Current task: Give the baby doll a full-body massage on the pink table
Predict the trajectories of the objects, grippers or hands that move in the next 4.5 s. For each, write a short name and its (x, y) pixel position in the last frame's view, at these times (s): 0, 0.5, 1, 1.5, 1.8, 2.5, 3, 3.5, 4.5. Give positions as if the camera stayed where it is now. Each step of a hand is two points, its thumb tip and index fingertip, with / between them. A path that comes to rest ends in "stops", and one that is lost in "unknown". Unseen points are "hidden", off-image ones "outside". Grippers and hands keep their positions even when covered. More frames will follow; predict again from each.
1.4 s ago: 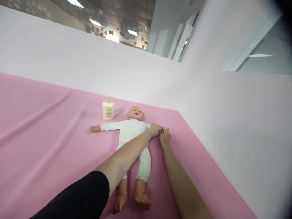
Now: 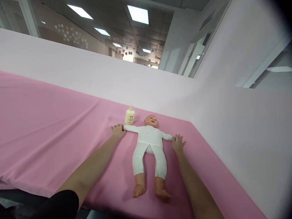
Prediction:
left hand: (125, 130)/(123, 128) (126, 123)/(122, 121) (124, 121)/(126, 121) (125, 120)/(128, 122) (122, 120)/(128, 121) (125, 120)/(129, 122) (126, 121)/(128, 121) (127, 122)/(129, 121) (124, 120)/(128, 121)
right hand: (174, 138)/(176, 135) (138, 126)/(136, 119) (122, 129)/(123, 127) (124, 124)/(123, 126) (122, 129)/(123, 126) (123, 127)/(124, 127) (124, 130)/(123, 126) (123, 128)/(123, 126) (125, 122)/(123, 126)

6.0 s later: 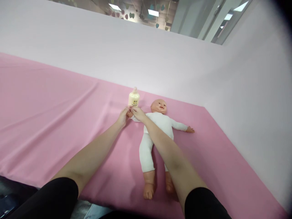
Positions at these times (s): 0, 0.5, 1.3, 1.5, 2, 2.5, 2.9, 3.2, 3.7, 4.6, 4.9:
left hand: (130, 106)/(132, 107) (126, 105)/(130, 109) (124, 108)/(127, 108) (123, 112)/(128, 111) (136, 115)/(141, 115) (147, 139)/(148, 135) (155, 155)/(168, 161) (161, 173)/(170, 165) (163, 170)/(173, 168) (156, 154)/(165, 160) (155, 151)/(163, 160)
right hand: (129, 109)/(127, 113) (126, 115)/(125, 112) (129, 121)/(127, 113) (135, 133)/(131, 128) (152, 184)/(141, 167) (150, 194)/(147, 181) (169, 192)/(155, 174) (162, 196)/(160, 173) (170, 193)/(158, 175) (154, 193)/(150, 179) (157, 192)/(153, 188)

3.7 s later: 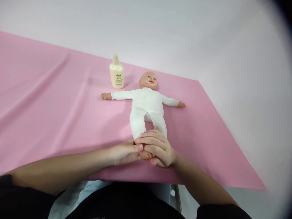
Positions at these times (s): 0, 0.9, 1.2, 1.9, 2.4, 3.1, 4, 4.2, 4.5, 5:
left hand: (146, 146)/(158, 142) (142, 131)/(151, 136) (140, 128)/(149, 136) (140, 128)/(149, 135) (142, 133)/(149, 139) (146, 148)/(152, 144) (147, 148)/(154, 140) (147, 148)/(153, 141) (147, 148)/(154, 140) (148, 145)/(154, 144)
right hand: (152, 166)/(141, 151) (138, 167)/(135, 155) (141, 165)/(137, 163) (140, 165)/(134, 167) (137, 168)/(134, 158) (147, 142)/(144, 125) (145, 143)/(139, 133) (149, 137)/(139, 134) (146, 140)/(139, 134) (147, 140)/(139, 134)

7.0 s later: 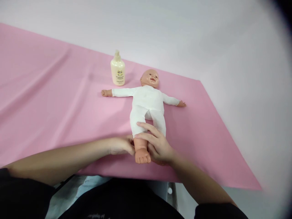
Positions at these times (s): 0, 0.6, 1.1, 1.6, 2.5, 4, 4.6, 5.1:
right hand: (147, 141)/(136, 137) (135, 167)/(130, 151) (135, 168)/(136, 157) (132, 169)/(129, 163) (141, 143)/(151, 143) (161, 132)/(154, 137) (164, 141)/(158, 131) (149, 143)/(145, 135)

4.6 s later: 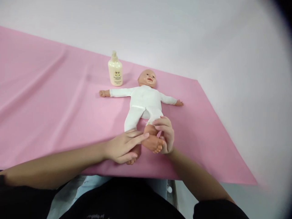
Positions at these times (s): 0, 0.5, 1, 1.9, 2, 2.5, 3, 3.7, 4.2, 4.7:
left hand: (137, 159)/(151, 135) (139, 148)/(149, 129) (140, 147)/(151, 133) (141, 155)/(152, 134) (142, 156)/(152, 134) (143, 162)/(153, 130) (143, 163)/(150, 127) (144, 153)/(151, 128) stops
right hand: (161, 139)/(155, 129) (146, 141)/(143, 134) (143, 142)/(148, 138) (148, 148)/(146, 145) (149, 147)/(147, 148) (154, 150)/(145, 149) (143, 147)/(145, 139) (148, 150)/(146, 150) stops

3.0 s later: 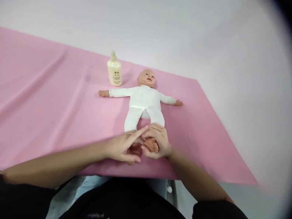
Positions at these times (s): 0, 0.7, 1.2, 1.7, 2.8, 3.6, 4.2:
left hand: (142, 162)/(149, 126) (143, 153)/(150, 128) (144, 154)/(152, 129) (144, 154)/(152, 129) (144, 150)/(151, 128) (141, 144)/(147, 121) (143, 157)/(149, 124)
right hand: (143, 147)/(144, 139) (147, 150)/(146, 150) (146, 151)/(145, 151) (146, 150)/(146, 151) (142, 150)/(142, 147) (138, 143)/(141, 124) (141, 143)/(143, 139)

